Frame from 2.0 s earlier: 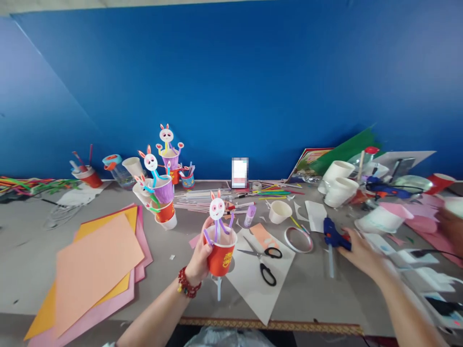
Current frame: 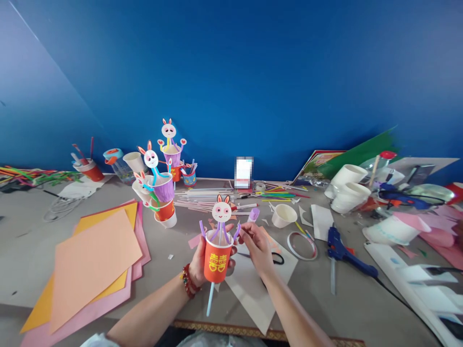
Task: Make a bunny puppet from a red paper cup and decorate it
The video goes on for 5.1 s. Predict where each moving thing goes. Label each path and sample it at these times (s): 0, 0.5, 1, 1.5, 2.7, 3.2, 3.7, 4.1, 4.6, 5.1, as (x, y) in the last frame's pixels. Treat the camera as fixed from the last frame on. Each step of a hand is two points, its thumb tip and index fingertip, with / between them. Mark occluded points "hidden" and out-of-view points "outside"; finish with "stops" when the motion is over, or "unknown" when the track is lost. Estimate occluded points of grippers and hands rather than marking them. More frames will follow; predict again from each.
left hand: (201, 234)/(230, 225) (203, 235)/(232, 228) (204, 239)/(233, 229) (206, 243)/(231, 240) (205, 241)/(233, 233) (205, 242)/(233, 229) (201, 240)/(231, 232) stops
right hand: (241, 230)/(238, 233) (238, 232)/(235, 233) (253, 224)/(248, 223) (222, 221)/(222, 215) (244, 222)/(241, 225) (242, 233)/(245, 239) (245, 236)/(238, 234) (244, 239)/(241, 237) (243, 240)/(246, 239) (242, 240)/(243, 236)

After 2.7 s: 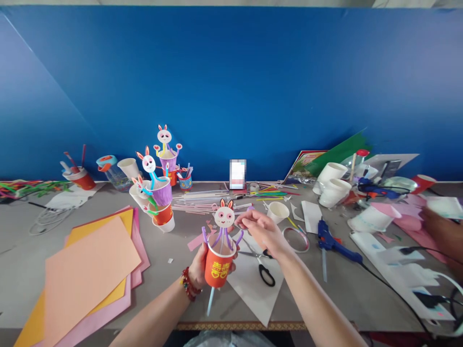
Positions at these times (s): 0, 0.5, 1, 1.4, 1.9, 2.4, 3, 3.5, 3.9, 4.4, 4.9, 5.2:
red paper cup bunny puppet: (219, 263) (220, 262) (218, 262) (216, 262) (217, 263) (217, 262) (218, 262) (219, 265) (220, 266) (215, 260) (210, 250) (204, 246)
black-handled scissors: (261, 264) (261, 264) (261, 264) (261, 264) (261, 264) (261, 264) (261, 264) (261, 264) (261, 264) (258, 257) (260, 259) (278, 272)
left hand: (205, 240)/(231, 231) (205, 240)/(231, 228) (202, 239)/(229, 231) (202, 237)/(230, 229) (203, 237)/(232, 230) (202, 237)/(231, 230) (203, 237)/(229, 234) (205, 240)/(230, 239) (205, 244)/(234, 230) (198, 239)/(225, 222) (197, 235)/(218, 224) (189, 231)/(212, 215)
right hand: (242, 218)/(238, 222) (240, 229)/(243, 235) (243, 231)/(237, 231) (242, 234)/(239, 233) (242, 235)/(244, 235) (240, 236)/(241, 232) (240, 233)/(241, 233) (240, 235)/(240, 235) (242, 238)/(241, 238) (260, 266)/(256, 251) (270, 268)/(257, 252) (290, 283)/(274, 266)

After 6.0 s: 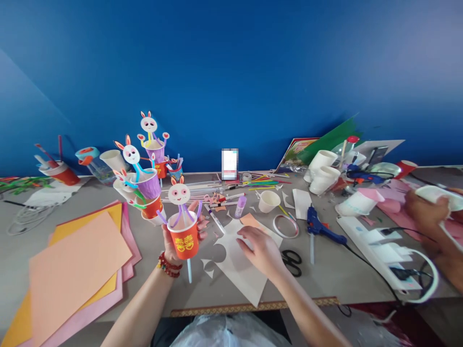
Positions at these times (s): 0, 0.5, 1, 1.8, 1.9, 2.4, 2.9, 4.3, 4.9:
red paper cup bunny puppet: (184, 236) (190, 240) (167, 241) (184, 244) (179, 242) (179, 243) (192, 246) (204, 248) (187, 232)
black-handled scissors: (288, 258) (288, 258) (288, 258) (288, 258) (288, 258) (288, 258) (288, 258) (288, 258) (266, 248)
small purple glue bottle: (240, 205) (240, 202) (237, 192) stops
left hand: (165, 223)/(195, 207) (170, 227)/(198, 207) (150, 228)/(177, 202) (168, 221)/(200, 210) (161, 224)/(194, 208) (163, 225)/(194, 206) (171, 232)/(205, 220) (189, 233)/(212, 233) (169, 221)/(197, 208)
right hand: (241, 238)/(238, 236) (237, 209)/(239, 206) (236, 203)/(241, 199) (221, 208)/(220, 210) (223, 208)/(222, 210) (219, 212)/(214, 215) (213, 199)/(208, 199) (209, 256)/(208, 224) (253, 246)/(251, 240)

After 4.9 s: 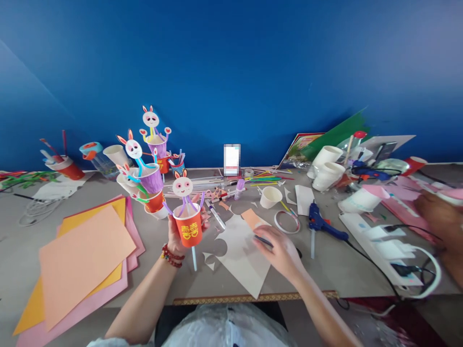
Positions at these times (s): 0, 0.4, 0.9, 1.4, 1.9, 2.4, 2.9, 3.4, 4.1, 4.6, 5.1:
red paper cup bunny puppet: (189, 226) (193, 223) (217, 237) (213, 237) (212, 237) (211, 238) (213, 249) (213, 254) (212, 260) (211, 258) (214, 253)
black-handled scissors: (266, 242) (265, 241) (286, 253) stops
white paper sheet with cutouts: (243, 254) (243, 254) (251, 255) (254, 259) (251, 255) (261, 243) stops
small peach paper scrap: (252, 219) (252, 219) (253, 208) (251, 203) stops
left hand: (170, 214)/(198, 202) (175, 207)/(199, 201) (208, 220)/(219, 219) (204, 221)/(214, 219) (204, 221)/(214, 221) (202, 223)/(214, 221) (197, 245)/(215, 225) (197, 255)/(224, 222) (195, 256)/(219, 230) (195, 250)/(220, 226) (201, 244)/(221, 223)
right hand: (254, 240)/(252, 234) (265, 243)/(258, 236) (254, 230)/(246, 218) (236, 234)/(229, 224) (238, 230)/(230, 220) (233, 235)/(228, 227) (224, 265)/(227, 228) (226, 274)/(230, 237) (226, 287)/(229, 241) (221, 276)/(226, 235) (223, 264)/(224, 229)

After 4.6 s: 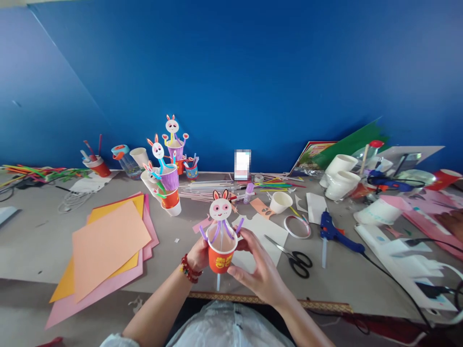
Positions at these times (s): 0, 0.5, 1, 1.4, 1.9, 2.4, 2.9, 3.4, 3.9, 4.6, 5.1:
red paper cup bunny puppet: (221, 251) (224, 247) (225, 245) (225, 247) (225, 248) (227, 246) (232, 238) (233, 236) stops
left hand: (208, 241)/(230, 224) (212, 237)/(231, 221) (212, 235)/(230, 220) (211, 239)/(234, 222) (211, 242)/(235, 222) (212, 241)/(232, 228) (219, 233)/(232, 220) (221, 229)/(234, 218) (221, 225)/(226, 217) (218, 226)/(219, 215) (211, 235)/(220, 215)
right hand: (230, 267)/(236, 230) (232, 256)/(234, 226) (230, 254)/(232, 225) (230, 259)/(232, 227) (230, 260)/(237, 231) (233, 257)/(240, 230) (238, 250)/(245, 227) stops

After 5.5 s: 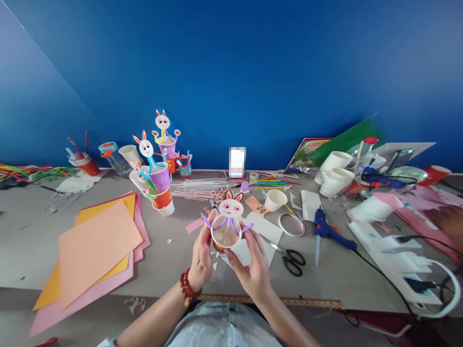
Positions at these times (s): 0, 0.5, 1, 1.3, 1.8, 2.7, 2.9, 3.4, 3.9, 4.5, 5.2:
red paper cup bunny puppet: (226, 235) (226, 235) (228, 235) (229, 235) (232, 234) (233, 235) (235, 236) (235, 237) (232, 229) (228, 213) (230, 215)
left hand: (203, 240)/(213, 216) (205, 241)/(215, 216) (204, 239)/(215, 214) (206, 236)/(215, 214) (209, 239)/(213, 221) (211, 243)/(217, 221) (210, 243)/(218, 221) (206, 240)/(219, 222) (210, 236)/(217, 214) (213, 218)/(214, 199) (210, 216)/(214, 202)
right hand: (230, 249)/(241, 227) (231, 249)/(241, 227) (229, 248)/(242, 222) (230, 247)/(243, 222) (232, 245)/(245, 220) (234, 246)/(245, 221) (236, 246)/(247, 221) (237, 246)/(247, 223) (234, 237)/(243, 215) (230, 217)/(237, 198) (233, 218)/(238, 200)

